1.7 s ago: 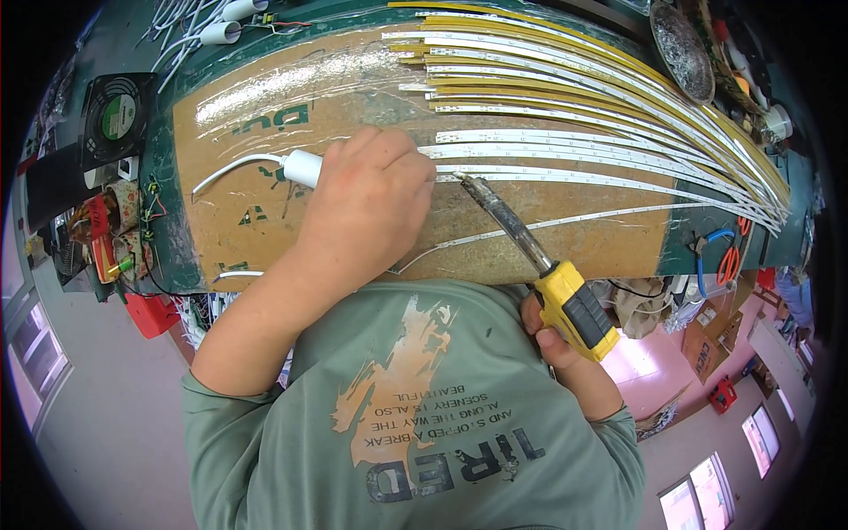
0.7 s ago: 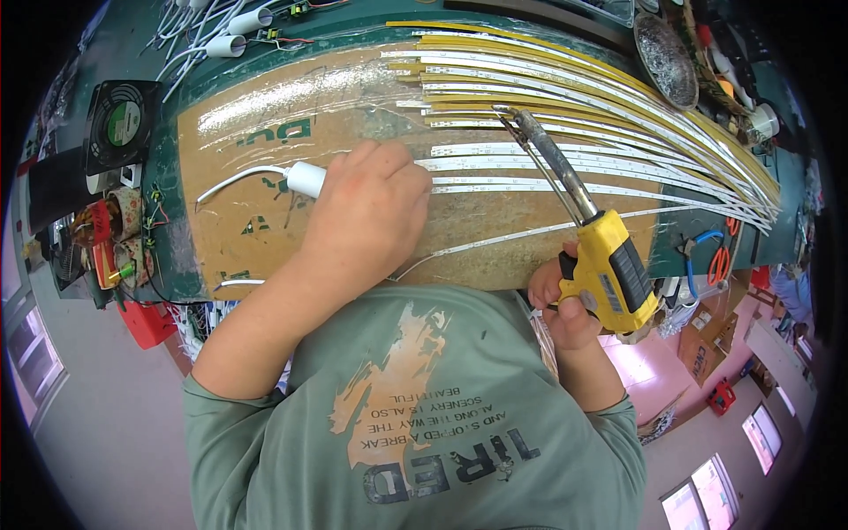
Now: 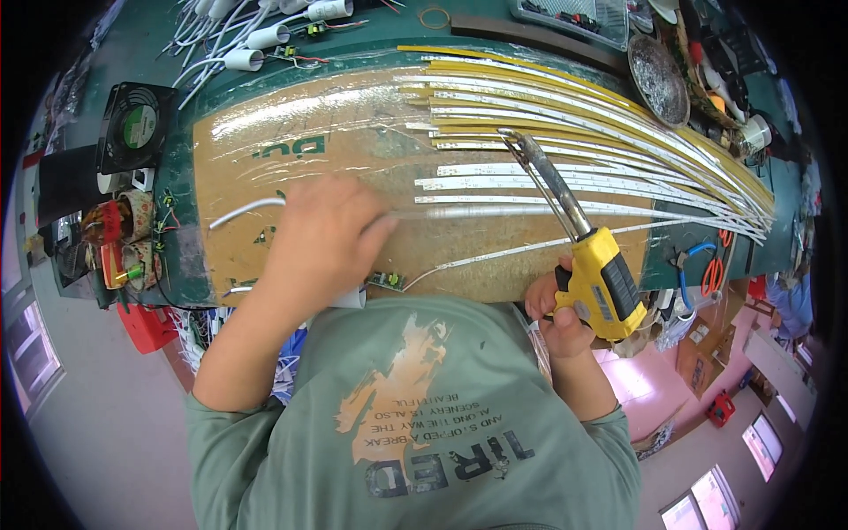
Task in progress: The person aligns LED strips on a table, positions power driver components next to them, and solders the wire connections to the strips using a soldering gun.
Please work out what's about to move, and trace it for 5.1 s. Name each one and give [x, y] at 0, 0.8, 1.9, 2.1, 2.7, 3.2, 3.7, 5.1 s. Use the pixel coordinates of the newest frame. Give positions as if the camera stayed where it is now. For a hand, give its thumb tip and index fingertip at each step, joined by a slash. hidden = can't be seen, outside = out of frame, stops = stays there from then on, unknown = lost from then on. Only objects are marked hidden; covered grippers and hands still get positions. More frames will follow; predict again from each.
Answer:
yellow soldering gun: [595, 254] [589, 255] [542, 295] [538, 297] [530, 291] [542, 290] stops
power driver with white cap and cable: [289, 203] [292, 246] stops
power driver with white cap and cable: [244, 60] [235, 59] [295, 198] [295, 199] [300, 198] stops
white LED strip: [596, 211] [594, 251] stops
left hand: [387, 229]/[380, 215] [312, 76]/[324, 64] [387, 220]/[403, 208] [388, 222]/[404, 207] [394, 221]/[403, 212] [390, 223]/[408, 205] [390, 225]/[407, 207] [398, 215]/[404, 202]
right hand: [559, 317]/[555, 250] [556, 312]/[555, 250] [519, 346]/[521, 341] [511, 347]/[517, 345] [504, 343]/[514, 342] [514, 340]/[519, 340] [511, 344]/[518, 343] [515, 338]/[519, 334]

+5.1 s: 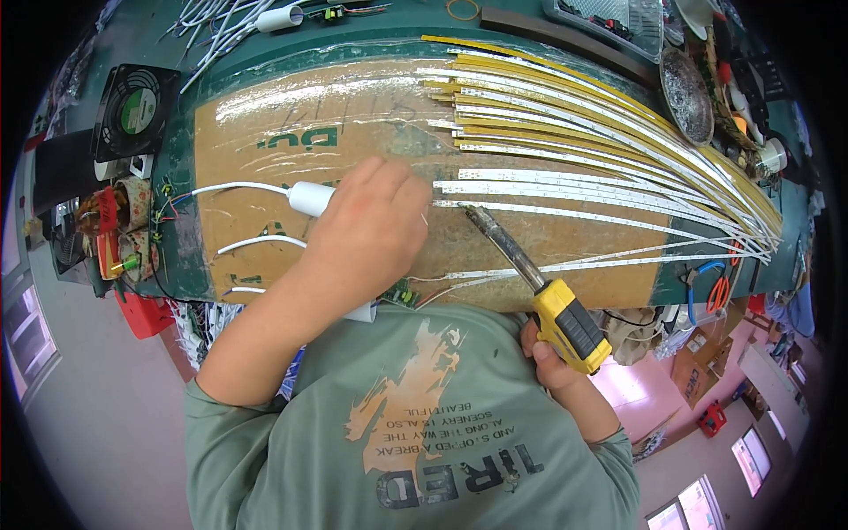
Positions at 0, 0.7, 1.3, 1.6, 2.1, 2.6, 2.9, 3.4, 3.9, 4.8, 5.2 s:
yellow soldering gun: [556, 301] [549, 295] [546, 296] [544, 294] [549, 292] [545, 293] [544, 293] [546, 293] [546, 293] [757, 296] [702, 235]
right hand: [522, 343]/[526, 340] [515, 350]/[521, 319] [514, 345]/[521, 340] [515, 344]/[521, 339] [519, 345]/[523, 343] [517, 344]/[521, 336] [514, 342]/[518, 328] [517, 341]/[520, 332] [517, 342]/[522, 334] [715, 281]/[733, 250] [670, 282]/[660, 230]

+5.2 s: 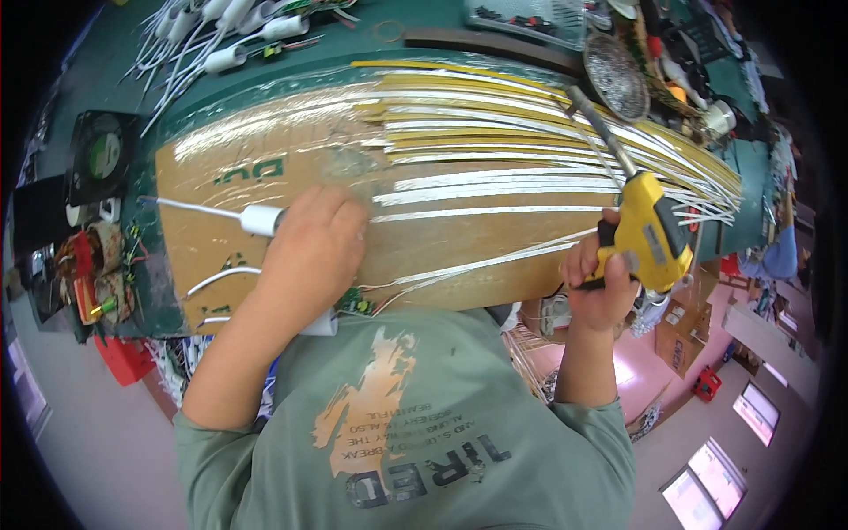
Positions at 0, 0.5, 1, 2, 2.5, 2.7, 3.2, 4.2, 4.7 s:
yellow soldering gun: [644, 205] [503, 293] [507, 293] [509, 291] [509, 292] [509, 292] [509, 293] [496, 288] [529, 285]
right hand: [617, 256]/[602, 209] [482, 348]/[487, 334] [486, 346]/[490, 337] [488, 340]/[491, 333] [487, 342]/[491, 336] [487, 342]/[492, 337] [486, 343]/[493, 339] [477, 342]/[484, 335] [508, 345]/[496, 306]

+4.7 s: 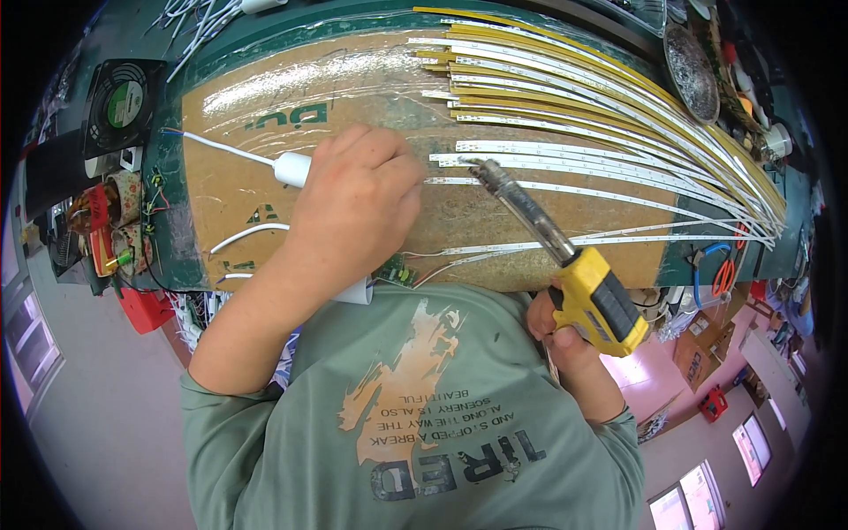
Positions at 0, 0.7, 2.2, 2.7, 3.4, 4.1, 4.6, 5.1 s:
yellow soldering gun: [584, 274] [616, 241] [617, 241] [613, 241] stops
power driver with white cap and cable: [293, 170] [291, 168] [292, 169] [290, 199] [289, 209] stops
power driver with white cap and cable: [262, 3] [262, 3] [262, 3] [262, 3] outside [263, 155] [288, 171] [300, 177]
white LED strip: [600, 192] [606, 194] [612, 194] [612, 213] [605, 229] stops
left hand: [409, 186]/[408, 182] [407, 186]/[406, 181] [407, 185]/[406, 181] [386, 239]/[390, 217] outside [371, 165]/[370, 151] [393, 184]/[409, 173] [405, 174]/[412, 164]
right hand: [554, 337]/[545, 290] [580, 310]/[572, 235] [580, 308]/[573, 234] [578, 308]/[572, 234] [573, 299]/[573, 233] [577, 305]/[570, 232] [573, 306]/[570, 232] [569, 307]/[568, 232]

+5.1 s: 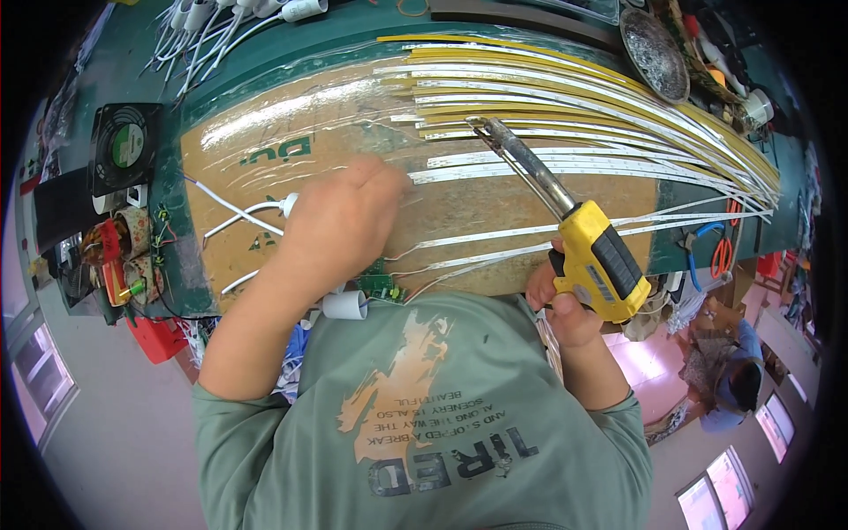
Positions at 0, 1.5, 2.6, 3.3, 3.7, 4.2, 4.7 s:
yellow soldering gun: [587, 232] [530, 271] [540, 270] stops
right hand: [553, 304]/[549, 233] [506, 324]/[514, 318] stops

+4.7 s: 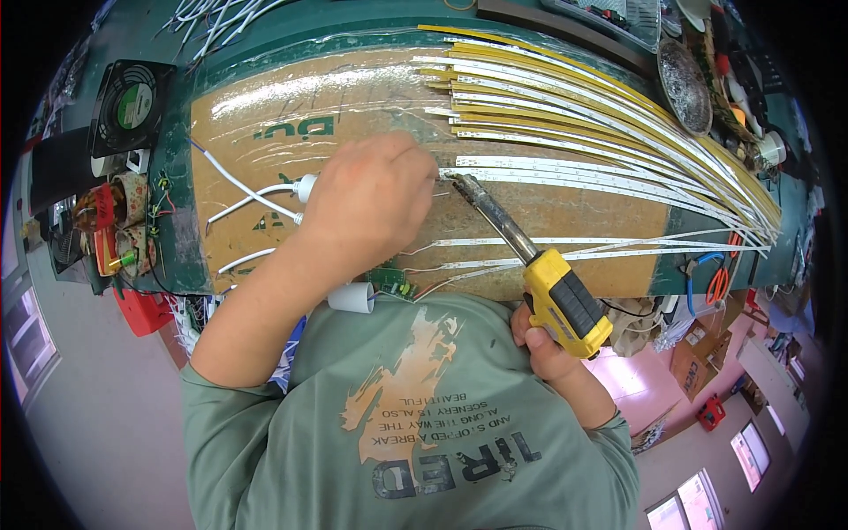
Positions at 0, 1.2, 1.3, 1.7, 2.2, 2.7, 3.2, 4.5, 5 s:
yellow soldering gun: [549, 274] [550, 274] [552, 274] [644, 249] [715, 211] [616, 238] [613, 241] [547, 291] [546, 288]
power driver with white cap and cable: [307, 188] [307, 189] [306, 188] [308, 188] [336, 182] [334, 182] [333, 184] [314, 194] [315, 195]
white LED strip: [603, 184] [603, 184] [603, 184] [624, 188] [627, 191] [622, 190] [624, 203] [616, 197] [613, 201]
left hand: [423, 181]/[420, 177] [424, 170]/[417, 171] [424, 169]/[417, 170] [420, 171]/[411, 170] [426, 184]/[427, 172] [428, 181]/[428, 170] [430, 180]/[430, 169] [423, 218]/[429, 205] [429, 201]/[430, 195]
right hand: [515, 332]/[517, 330] [518, 329]/[517, 333] [521, 329]/[519, 333] [604, 293]/[610, 255] [682, 231]/[691, 207] [582, 289]/[578, 232] [577, 293]/[574, 233] [515, 342]/[521, 331] [519, 338]/[524, 324]

